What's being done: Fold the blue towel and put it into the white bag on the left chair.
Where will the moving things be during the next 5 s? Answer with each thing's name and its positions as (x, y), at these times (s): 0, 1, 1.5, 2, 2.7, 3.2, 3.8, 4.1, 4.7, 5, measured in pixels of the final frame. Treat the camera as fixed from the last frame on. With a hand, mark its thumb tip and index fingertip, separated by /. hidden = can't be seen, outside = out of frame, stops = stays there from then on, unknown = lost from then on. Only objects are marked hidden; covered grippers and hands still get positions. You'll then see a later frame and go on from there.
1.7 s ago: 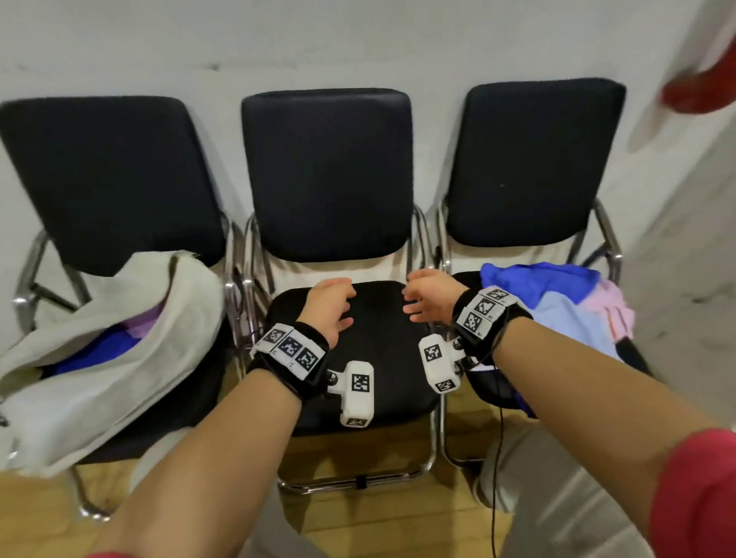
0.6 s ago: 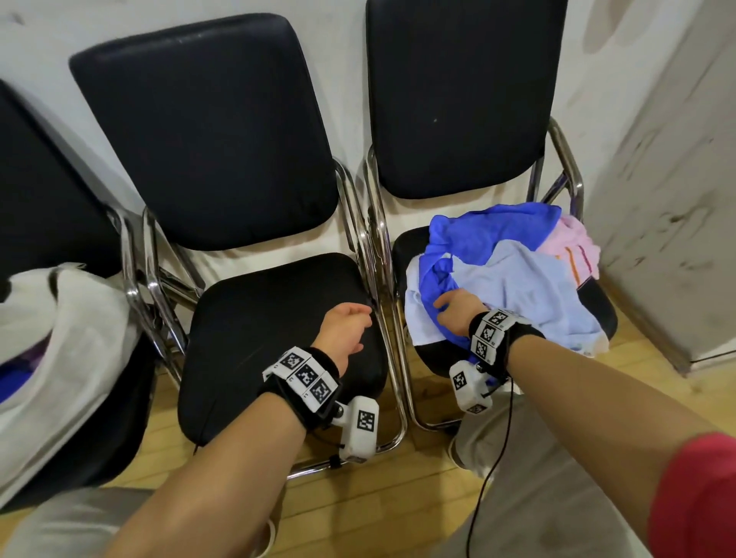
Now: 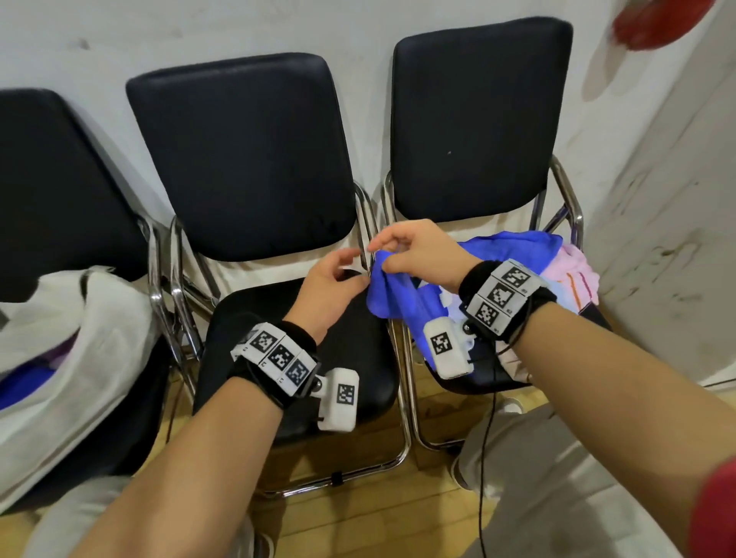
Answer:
blue towel: (405, 301) (262, 331) (258, 319) (250, 303) (236, 250) (276, 371) (288, 385) (286, 379) (291, 376) (291, 375)
left hand: (366, 274)/(362, 250) (201, 296)/(177, 301) (154, 267)/(152, 272) (136, 259)/(134, 260) (130, 236)/(127, 234) (195, 390)/(195, 387) (208, 403)/(205, 399) (203, 372)/(202, 372) (212, 357)/(210, 358) (213, 357)/(209, 360)
right hand: (388, 263)/(372, 252) (313, 256)/(311, 256) (330, 238)/(338, 239) (336, 214)/(334, 220) (327, 202)/(320, 201) (355, 345)/(357, 344) (355, 346)/(358, 347) (343, 323)/(344, 326) (342, 316)/(340, 316) (344, 313)/(344, 307)

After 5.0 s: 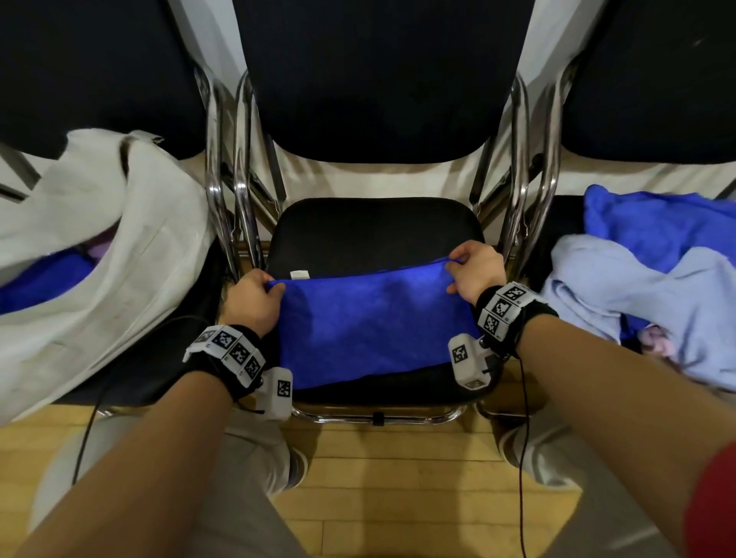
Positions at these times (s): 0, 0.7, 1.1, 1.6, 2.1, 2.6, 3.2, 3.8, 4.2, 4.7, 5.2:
blue towel: (368, 324) (374, 319) (371, 314) (374, 322) (370, 321) (373, 322) (370, 315) (380, 312) (372, 315) (406, 337) (401, 344)
left hand: (278, 282)/(273, 284) (284, 285)/(280, 279) (347, 344)/(354, 350) (295, 335)/(294, 331) (317, 285)/(315, 273) (318, 288)/(317, 281) (312, 279)/(312, 271) (316, 302)/(319, 304) (302, 339)/(289, 321) (312, 367)/(310, 349) (339, 348)/(341, 342)
right hand: (449, 263)/(450, 255) (448, 273)/(442, 255) (401, 347)/(391, 342) (468, 329)/(465, 341) (427, 269)/(419, 262) (427, 269)/(424, 267) (425, 262)/(422, 255) (443, 280)/(456, 259) (447, 310)/(461, 308) (481, 334)/(491, 326) (471, 318)/(471, 318)

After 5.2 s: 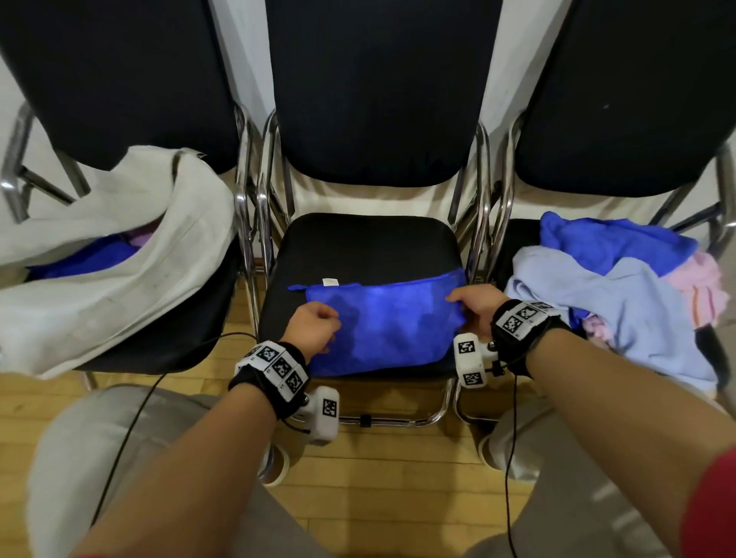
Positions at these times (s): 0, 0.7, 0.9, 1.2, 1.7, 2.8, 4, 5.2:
blue towel: (388, 324) (338, 327) (349, 326) (349, 324) (345, 323) (351, 313) (364, 320) (347, 301)
left hand: (336, 323)/(338, 318) (323, 314)/(327, 299) (332, 323)/(333, 300) (320, 337)/(319, 301) (311, 335)/(311, 301) (355, 338)/(351, 342) (329, 311)/(321, 312) (335, 309)/(322, 256)
right hand: (445, 305)/(445, 305) (342, 310)/(340, 302) (365, 315)/(359, 308) (372, 334)/(361, 329) (370, 344)/(360, 340) (377, 359)/(372, 341) (393, 309)/(400, 307) (345, 282)/(332, 254)

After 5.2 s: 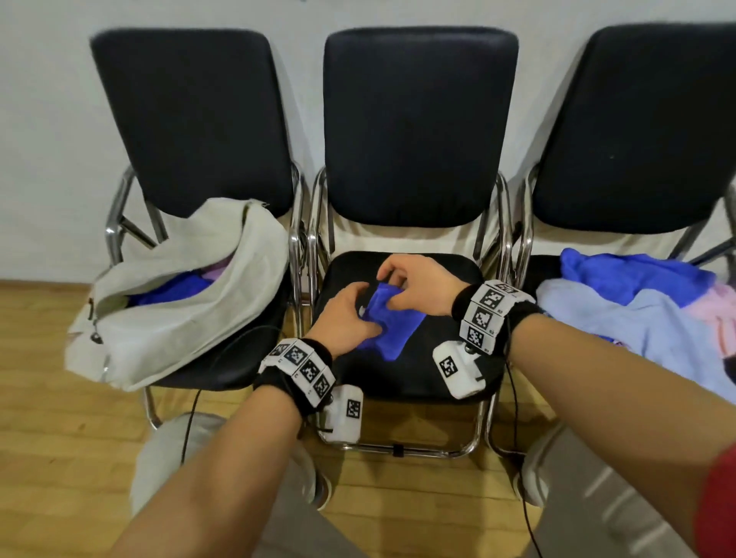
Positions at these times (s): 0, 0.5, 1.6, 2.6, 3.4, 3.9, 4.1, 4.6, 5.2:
blue towel: (391, 322) (336, 277) (268, 274) (241, 258) (223, 257) (243, 268) (238, 269) (230, 252) (230, 252)
white canvas bag: (184, 293) (184, 293) (184, 293) (213, 284) (202, 292) (214, 281) stops
left hand: (381, 329)/(369, 285) (337, 264)/(336, 247) (183, 258)/(181, 243) (109, 201)/(107, 195) (172, 248)/(177, 220) (211, 255)/(217, 239) (210, 249)/(215, 236) (263, 227)/(269, 205) (536, 251)/(535, 231)
right hand: (390, 306)/(380, 283) (320, 230)/(313, 199) (257, 262)/(249, 239) (223, 259)/(244, 239) (207, 252)/(204, 247) (242, 266)/(243, 253) (235, 258)/(231, 248) (295, 235)/(288, 217) (570, 270)/(559, 244)

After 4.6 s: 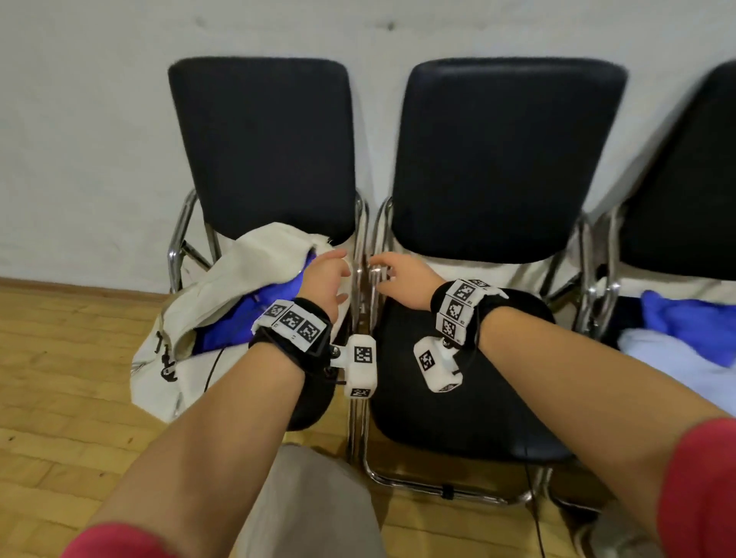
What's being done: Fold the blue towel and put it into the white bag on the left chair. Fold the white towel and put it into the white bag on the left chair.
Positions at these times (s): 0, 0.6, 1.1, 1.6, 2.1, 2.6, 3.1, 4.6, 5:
pale bluish-white towel: (679, 362) (679, 362) (679, 362) (683, 389) (669, 377) (653, 360) (646, 335) (459, 252) (458, 275)
left hand: (346, 275)/(352, 251) (669, 330)/(664, 303) outside (684, 405)/(691, 391) (675, 395)/(680, 382) outside outside (542, 179)/(548, 196) (523, 204)/(527, 200)
right hand: (378, 283)/(368, 262) (709, 353)/(689, 317) outside outside/(734, 398) outside outside outside (586, 203)/(530, 250) (563, 192)/(533, 200)

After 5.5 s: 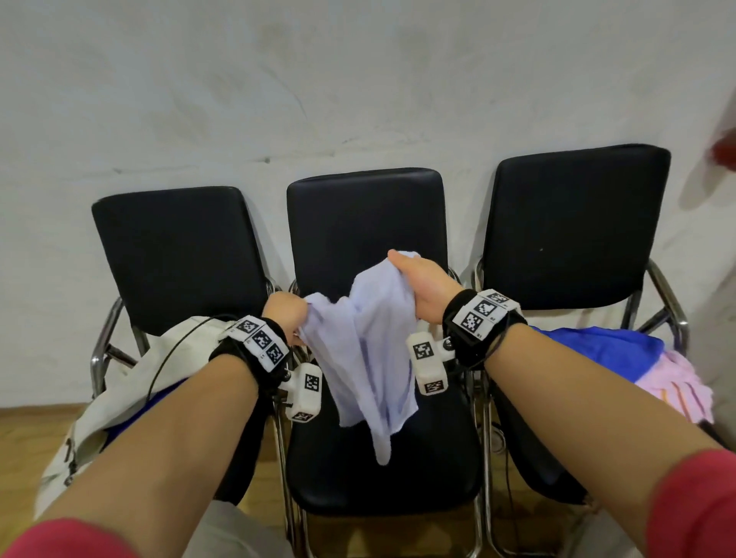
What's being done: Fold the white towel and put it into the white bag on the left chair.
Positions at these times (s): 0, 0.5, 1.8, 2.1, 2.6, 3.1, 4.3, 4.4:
pale bluish-white towel: (366, 345) (369, 342) (364, 340) (373, 343) (376, 343) (368, 297) (388, 432) (392, 441)
left hand: (317, 310)/(314, 317) (274, 332)/(296, 303) (269, 303)/(278, 284) (268, 297)/(266, 281) (270, 273)/(268, 279) (274, 245)/(280, 240) (323, 530)/(319, 522) (325, 519)/(318, 522)
right hand: (387, 255)/(381, 265) (434, 272)/(434, 266) (454, 253)/(441, 240) (455, 272)/(448, 263) (456, 253)/(466, 253) (459, 225)/(448, 227) (486, 500)/(485, 494) (476, 489)/(479, 489)

